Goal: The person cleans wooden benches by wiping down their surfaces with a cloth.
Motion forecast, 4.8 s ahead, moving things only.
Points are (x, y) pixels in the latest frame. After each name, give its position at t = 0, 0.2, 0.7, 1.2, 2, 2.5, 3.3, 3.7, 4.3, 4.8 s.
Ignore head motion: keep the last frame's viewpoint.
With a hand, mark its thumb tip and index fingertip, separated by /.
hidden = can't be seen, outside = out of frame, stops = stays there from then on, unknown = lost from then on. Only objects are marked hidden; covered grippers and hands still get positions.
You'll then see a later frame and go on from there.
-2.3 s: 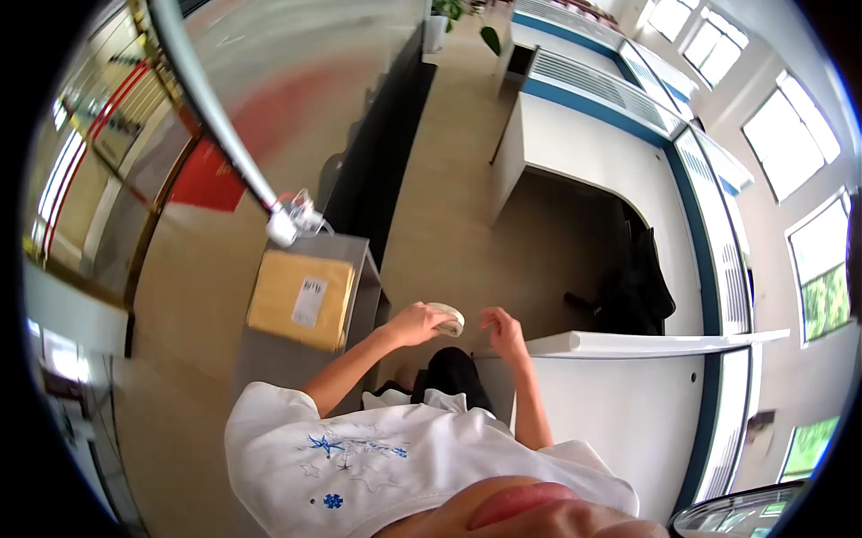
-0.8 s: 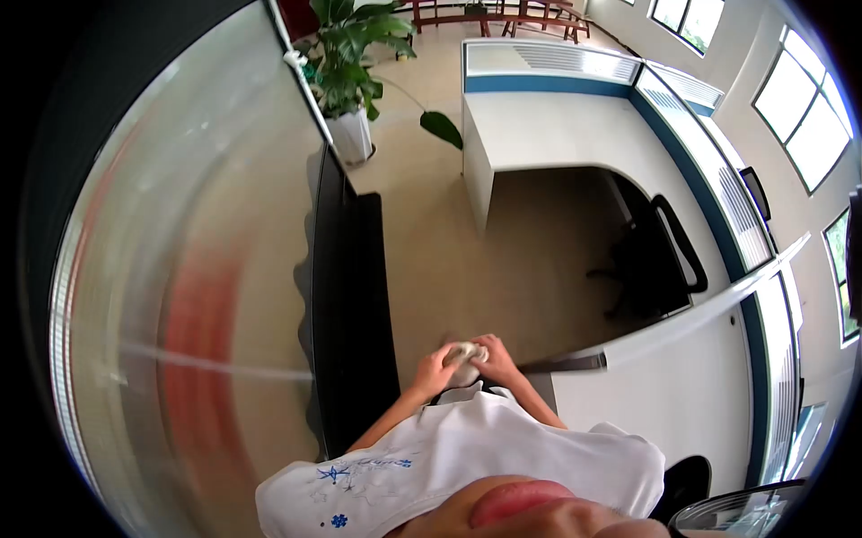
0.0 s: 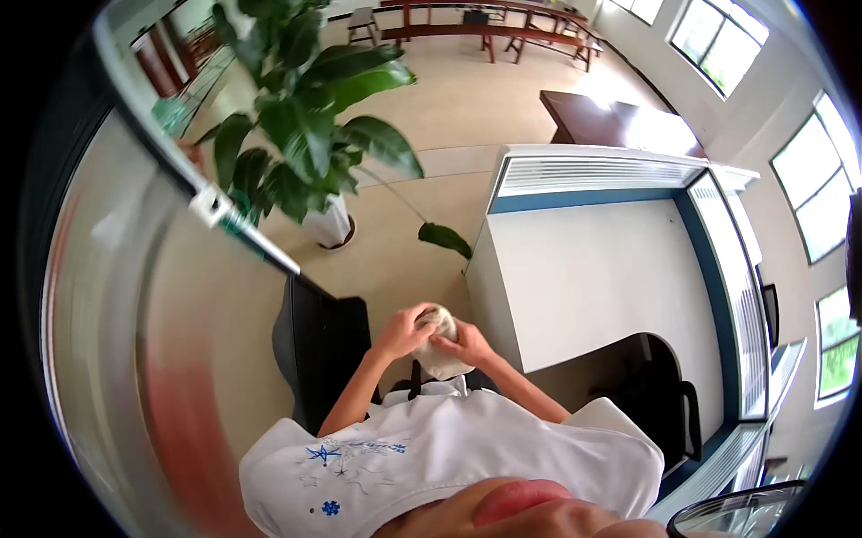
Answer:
beige cleaning cloth: (439, 342) (456, 246) (472, 102) (511, 90) (531, 53) (568, 46) (606, 42) (622, 43) (639, 46) (628, 36)
left hand: (435, 325)/(432, 308) (483, 163)/(479, 156) outside outside outside outside outside outside outside outside
right hand: (434, 340)/(440, 326) (456, 234)/(460, 231) (470, 108)/(475, 113) (510, 86)/(514, 96) (534, 51)/(538, 56) (541, 58)/(542, 63) (609, 39)/(611, 44) (611, 47)/(612, 52) (639, 43)/(642, 48) (637, 38)/(639, 41)

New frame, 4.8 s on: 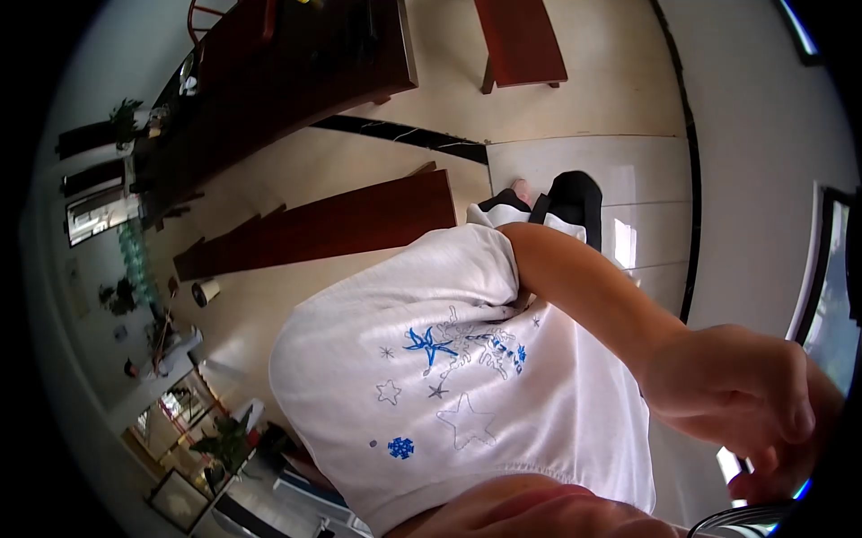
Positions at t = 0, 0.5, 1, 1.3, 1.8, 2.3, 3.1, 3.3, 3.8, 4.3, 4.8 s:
beige cleaning cloth: (586, 254) (612, 121) (614, 16) outside outside outside outside outside outside outside outside
right hand: (638, 271)/(640, 276) (673, 148)/(673, 160) (616, 10)/(621, 14) outside outside outside outside outside outside outside outside

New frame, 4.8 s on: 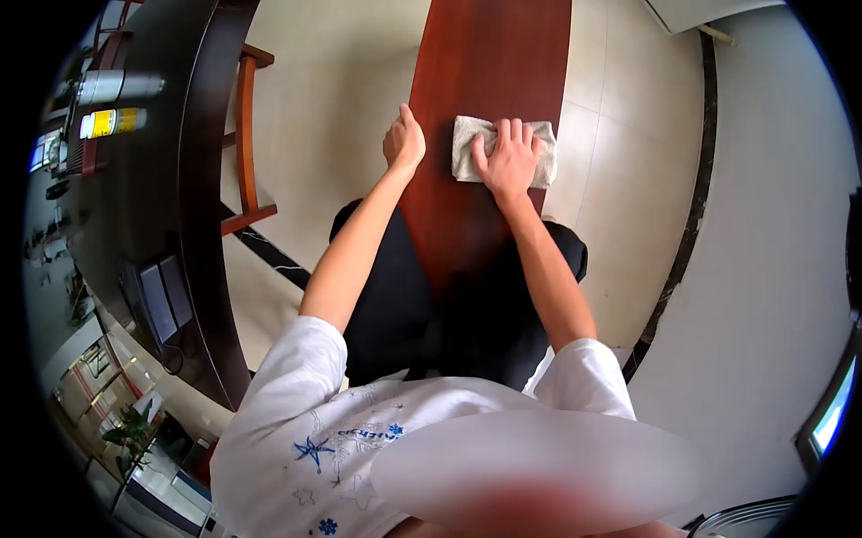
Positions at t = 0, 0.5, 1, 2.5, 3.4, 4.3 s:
beige cleaning cloth: (502, 152) (492, 139) (469, 141) (446, 124) (543, 101) (543, 111)
left hand: (402, 103)/(408, 122) (431, 85)/(411, 97) (447, 98)/(414, 79) (393, 88)/(388, 76) (407, 81)/(411, 75) (443, 87)/(437, 72)
right hand: (481, 133)/(499, 130) (472, 121)/(488, 116) (421, 152)/(443, 117) (431, 148)/(439, 108) (520, 110)/(553, 100) (526, 110)/(561, 102)

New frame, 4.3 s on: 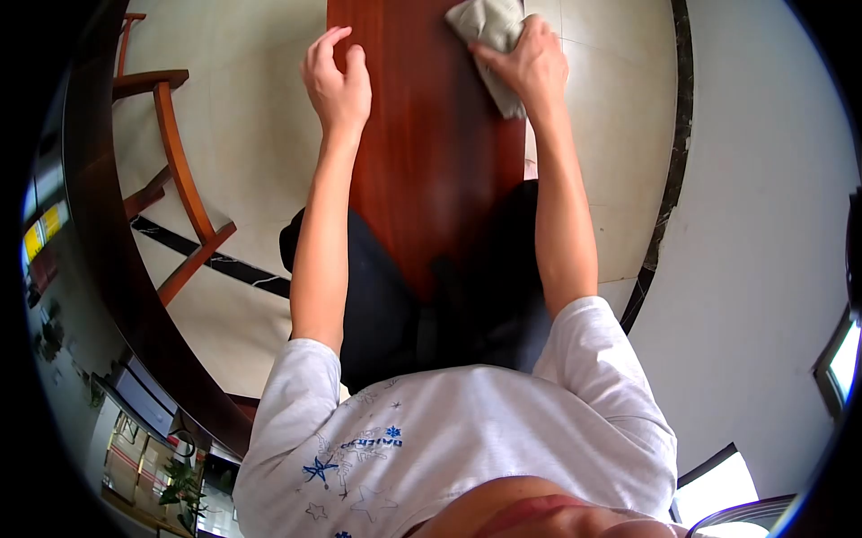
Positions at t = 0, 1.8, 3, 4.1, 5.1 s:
beige cleaning cloth: (498, 47) (477, 125) (424, 285) (390, 311) (505, 269)
left hand: (359, 47)/(347, 31) (340, 70)/(318, 61) (346, 217)/(343, 173) (328, 172)/(317, 142) (364, 190)/(351, 180)
right hand: (477, 49)/(521, 32) (432, 88)/(465, 54) (433, 299)/(431, 282) (390, 321)/(389, 308) (490, 271)/(525, 261)

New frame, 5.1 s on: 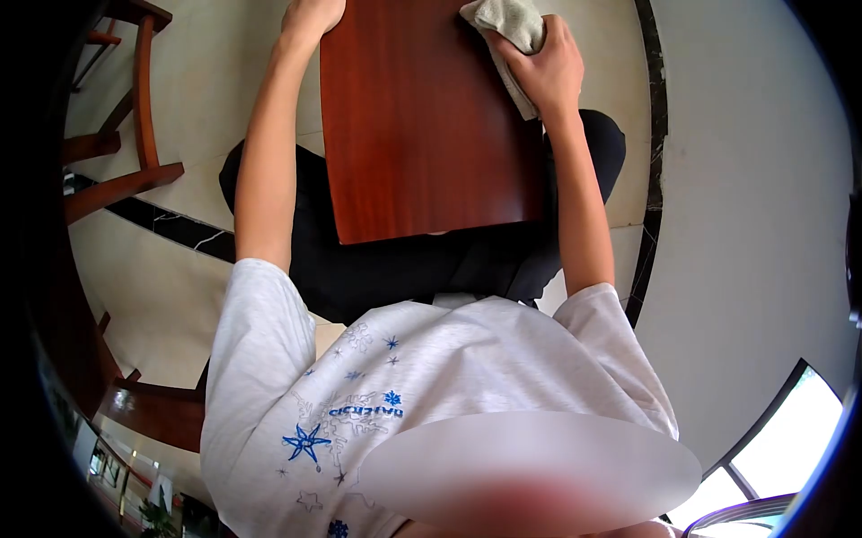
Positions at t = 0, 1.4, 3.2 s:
beige cleaning cloth: (513, 40) (499, 140) hidden
right hand: (495, 37)/(537, 29) (452, 159)/(509, 132) unknown

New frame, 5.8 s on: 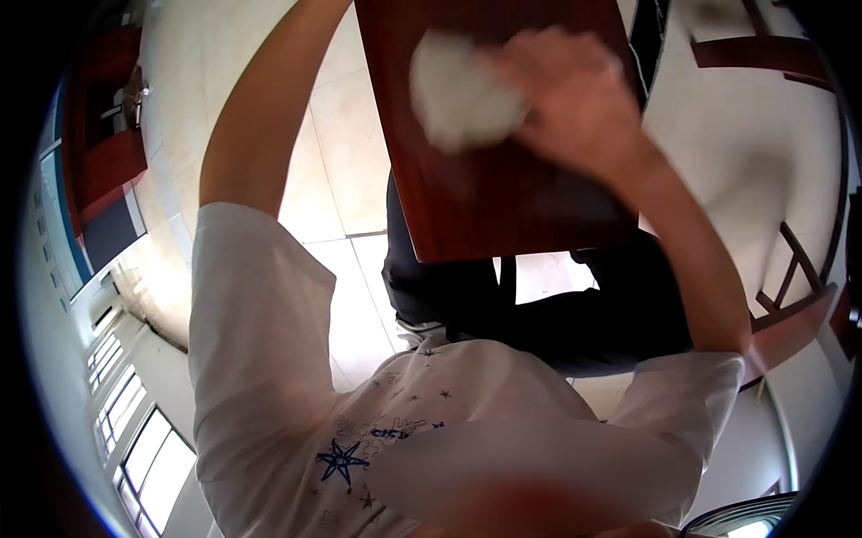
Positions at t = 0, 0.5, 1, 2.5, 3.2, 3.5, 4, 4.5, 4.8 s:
beige cleaning cloth: hidden hidden hidden outside (532, 73) (513, 117) (483, 189) outside outside

